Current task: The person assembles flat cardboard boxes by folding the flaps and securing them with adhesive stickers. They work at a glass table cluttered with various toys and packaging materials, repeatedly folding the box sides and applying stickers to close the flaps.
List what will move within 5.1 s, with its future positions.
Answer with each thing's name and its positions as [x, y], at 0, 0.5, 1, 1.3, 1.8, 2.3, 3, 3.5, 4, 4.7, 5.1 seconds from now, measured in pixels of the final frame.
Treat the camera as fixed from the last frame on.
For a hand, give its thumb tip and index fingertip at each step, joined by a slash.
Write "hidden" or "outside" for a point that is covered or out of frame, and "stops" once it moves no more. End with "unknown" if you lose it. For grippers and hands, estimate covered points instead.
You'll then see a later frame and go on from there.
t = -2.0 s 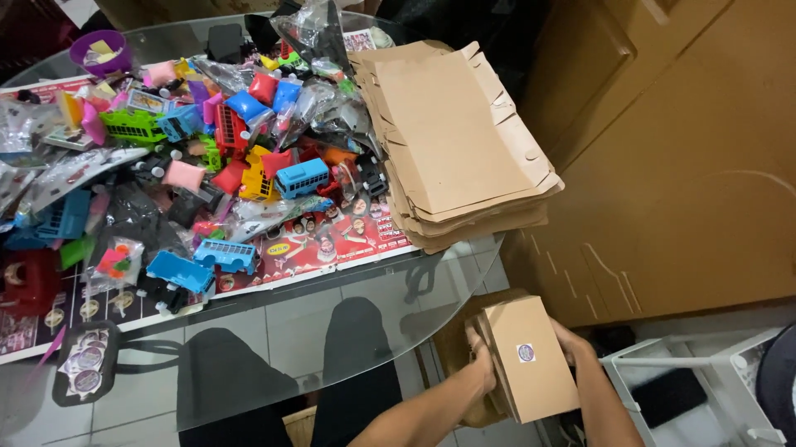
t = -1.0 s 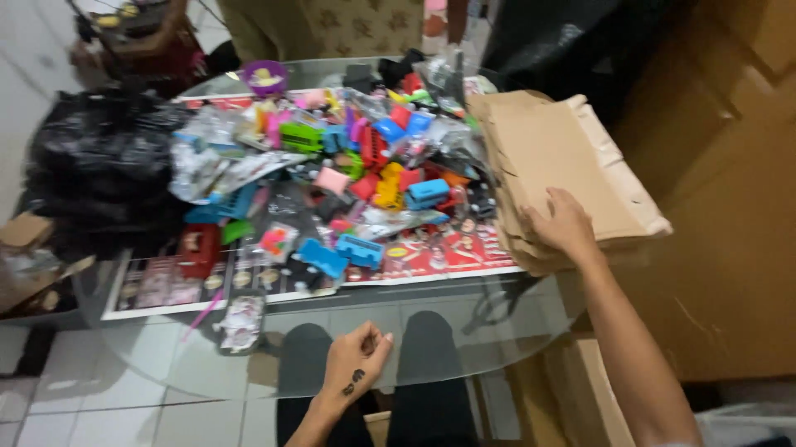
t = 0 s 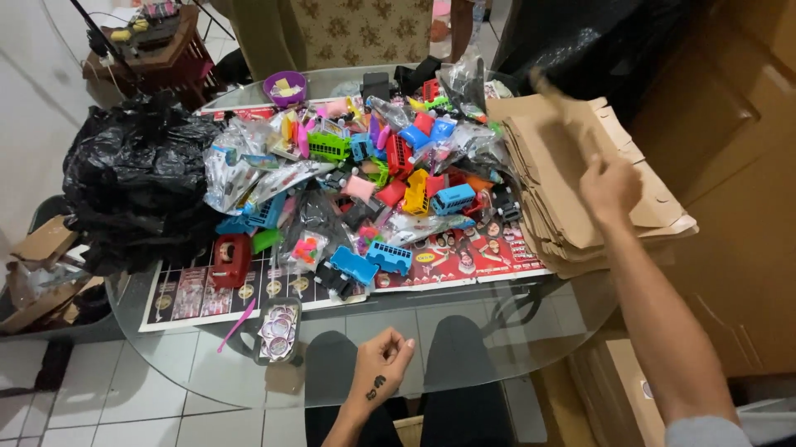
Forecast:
brown cardboard box blank: [575, 128] [475, 288] [456, 279] [430, 257] [437, 286] [433, 303] [422, 279] [414, 288] [417, 288] [424, 289] [424, 289]
left hand: [411, 340]/[400, 361] [409, 312]/[420, 297] [397, 290]/[397, 287] [371, 271]/[371, 256] [379, 278]/[388, 275] [365, 271]/[367, 263] [507, 285]/[486, 284] [480, 283]/[473, 299] [471, 283]/[470, 295] [477, 287]/[479, 296] [479, 289]/[479, 297]
right hand: [595, 157]/[591, 178] [432, 378]/[434, 342] [443, 374]/[432, 350] [550, 299]/[559, 281] [513, 281]/[519, 260] [488, 276]/[487, 291] [483, 285]/[480, 283] [477, 290]/[473, 286] [483, 289]/[481, 290] [490, 287]/[485, 296] [490, 289]/[488, 299]

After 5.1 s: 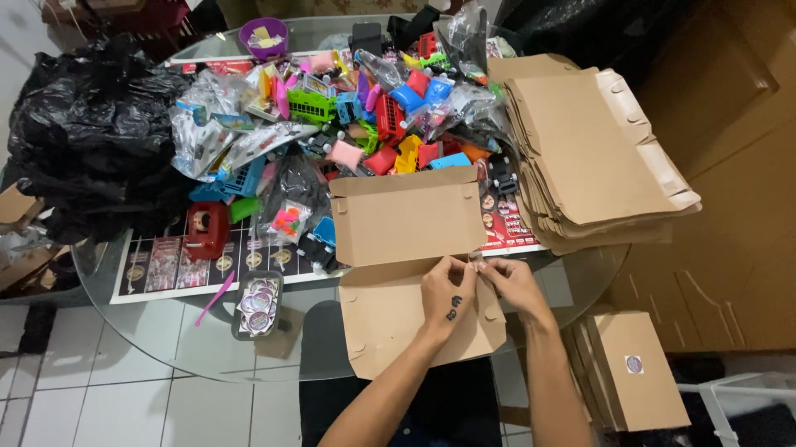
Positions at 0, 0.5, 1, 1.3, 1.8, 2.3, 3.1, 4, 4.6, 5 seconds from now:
brown cardboard box blank: [413, 261] [415, 265] [415, 265] [414, 263] [414, 261] [415, 259] [417, 259] [434, 259] [435, 251] [437, 246]
left hand: [470, 265]/[469, 274] [475, 268]/[471, 276] [476, 267]/[475, 277] [468, 265]/[471, 270] [469, 264]/[473, 275] [468, 264]/[472, 273] [471, 269]/[467, 281] [376, 270]/[377, 280] [376, 280]/[356, 262] [377, 282]/[367, 267]
right hand: [481, 264]/[479, 274] [481, 265]/[479, 276] [476, 268]/[480, 280] [475, 268]/[480, 281] [478, 266]/[481, 274] [475, 263]/[475, 266] [468, 261]/[471, 260] [487, 263]/[491, 266] [476, 240]/[483, 238] [363, 253]/[389, 265]

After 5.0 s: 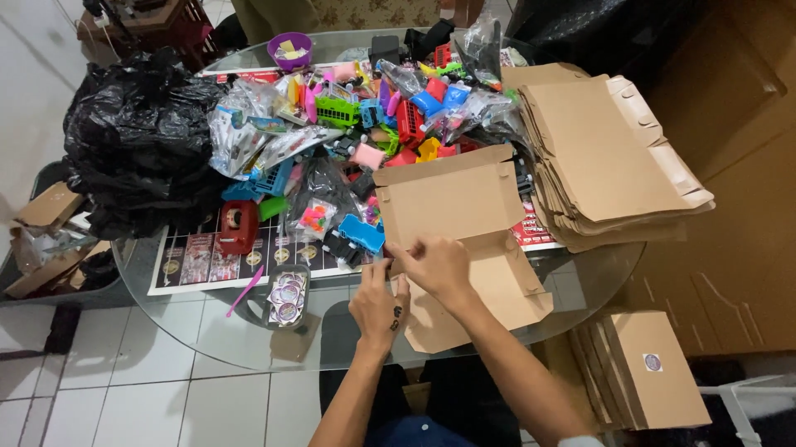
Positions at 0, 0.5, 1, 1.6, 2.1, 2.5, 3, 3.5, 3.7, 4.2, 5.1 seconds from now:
brown cardboard box blank: [458, 242] [457, 243] [468, 242] [473, 249] [461, 239] [454, 246] stops
left hand: [399, 278]/[389, 263] [392, 279]/[393, 272] [394, 278]/[389, 257] [389, 276]/[408, 273] [390, 274]/[401, 269] [388, 271]/[385, 262] [401, 269]/[389, 260] [398, 269]/[385, 262] stops
right hand: [388, 247]/[411, 260] [374, 242]/[401, 244] [401, 236]/[414, 254] [400, 255]/[417, 275] [407, 256]/[413, 253] [409, 268]/[410, 268] [405, 267]/[404, 268] [401, 272]/[399, 273] [401, 275]/[401, 275] [399, 275]/[398, 274] [395, 273]/[394, 276]

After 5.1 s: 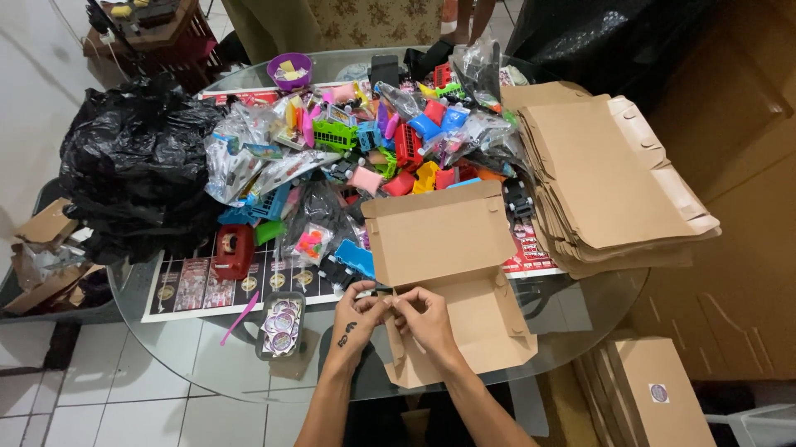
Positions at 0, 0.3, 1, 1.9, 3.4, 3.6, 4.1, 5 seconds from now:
brown cardboard box blank: [448, 276] [447, 276] [451, 281] [455, 281] [456, 280] [456, 277] [462, 288] [462, 285]
left hand: [392, 300]/[378, 287] [389, 299]/[381, 284] [397, 290]/[396, 294] [388, 299]/[393, 294] outside [406, 400]/[375, 319] [300, 262]/[184, 230] [562, 148]/[563, 51]
right hand: [392, 301]/[392, 304] [392, 305]/[393, 299] [400, 296]/[398, 297] [393, 292]/[399, 303] [401, 298]/[406, 295] [392, 304]/[402, 294] [393, 301]/[412, 329] [393, 295]/[414, 323]

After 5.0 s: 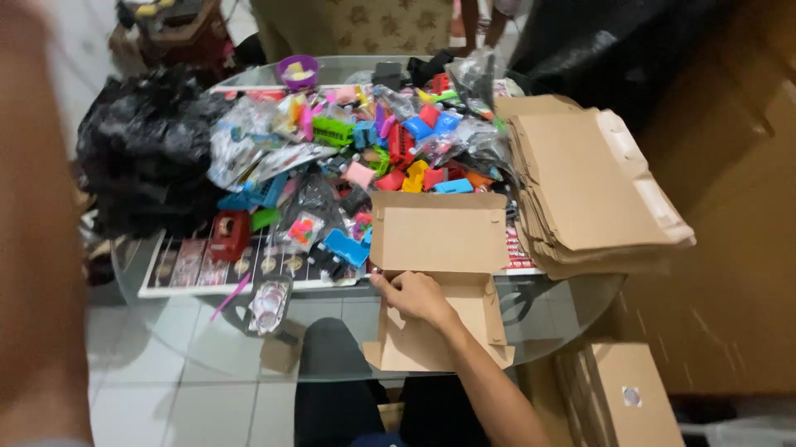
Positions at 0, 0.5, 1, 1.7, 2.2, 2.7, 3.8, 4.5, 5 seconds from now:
left hand: [499, 130]/[513, 52] [629, 169]/[656, 127] [276, 202]/[287, 211] [320, 252]/[336, 245] [384, 284]/[384, 284] [385, 278]/[388, 283] [381, 284]/[384, 277] [148, 92]/[153, 88] [372, 273]/[371, 288]
right hand: [373, 280]/[392, 310] [377, 280]/[395, 304] [384, 278]/[395, 310] [382, 275]/[389, 302] [390, 284]/[390, 293] [392, 278]/[391, 283] [383, 280]/[388, 293] [376, 286]/[390, 307] [370, 286]/[396, 306]

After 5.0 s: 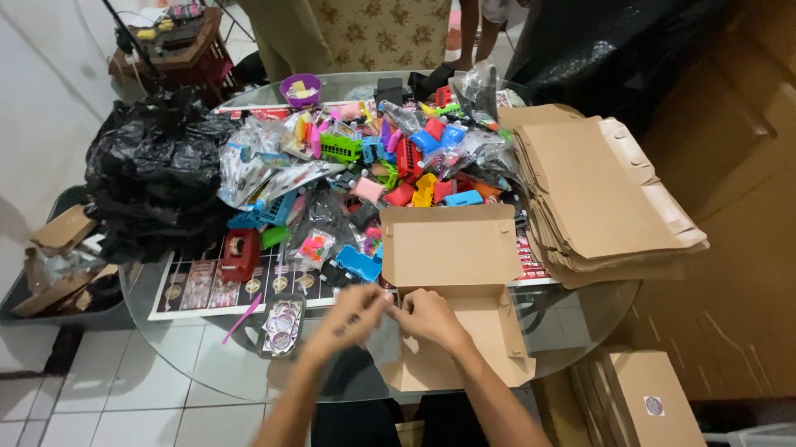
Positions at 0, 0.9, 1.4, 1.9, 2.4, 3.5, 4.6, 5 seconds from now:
left hand: [387, 291]/[386, 306] [394, 301]/[399, 296] [387, 296]/[393, 310] [391, 308]/[381, 321] [393, 307]/[372, 322] [396, 306]/[387, 298] [383, 288]/[387, 281] [384, 298]/[385, 290]
right hand: [384, 304]/[412, 324] [394, 319]/[397, 295] [386, 332]/[391, 302] [422, 320]/[411, 317] [457, 310]/[447, 309] [495, 295]/[493, 302] [503, 300]/[502, 289] [503, 299]/[497, 289]

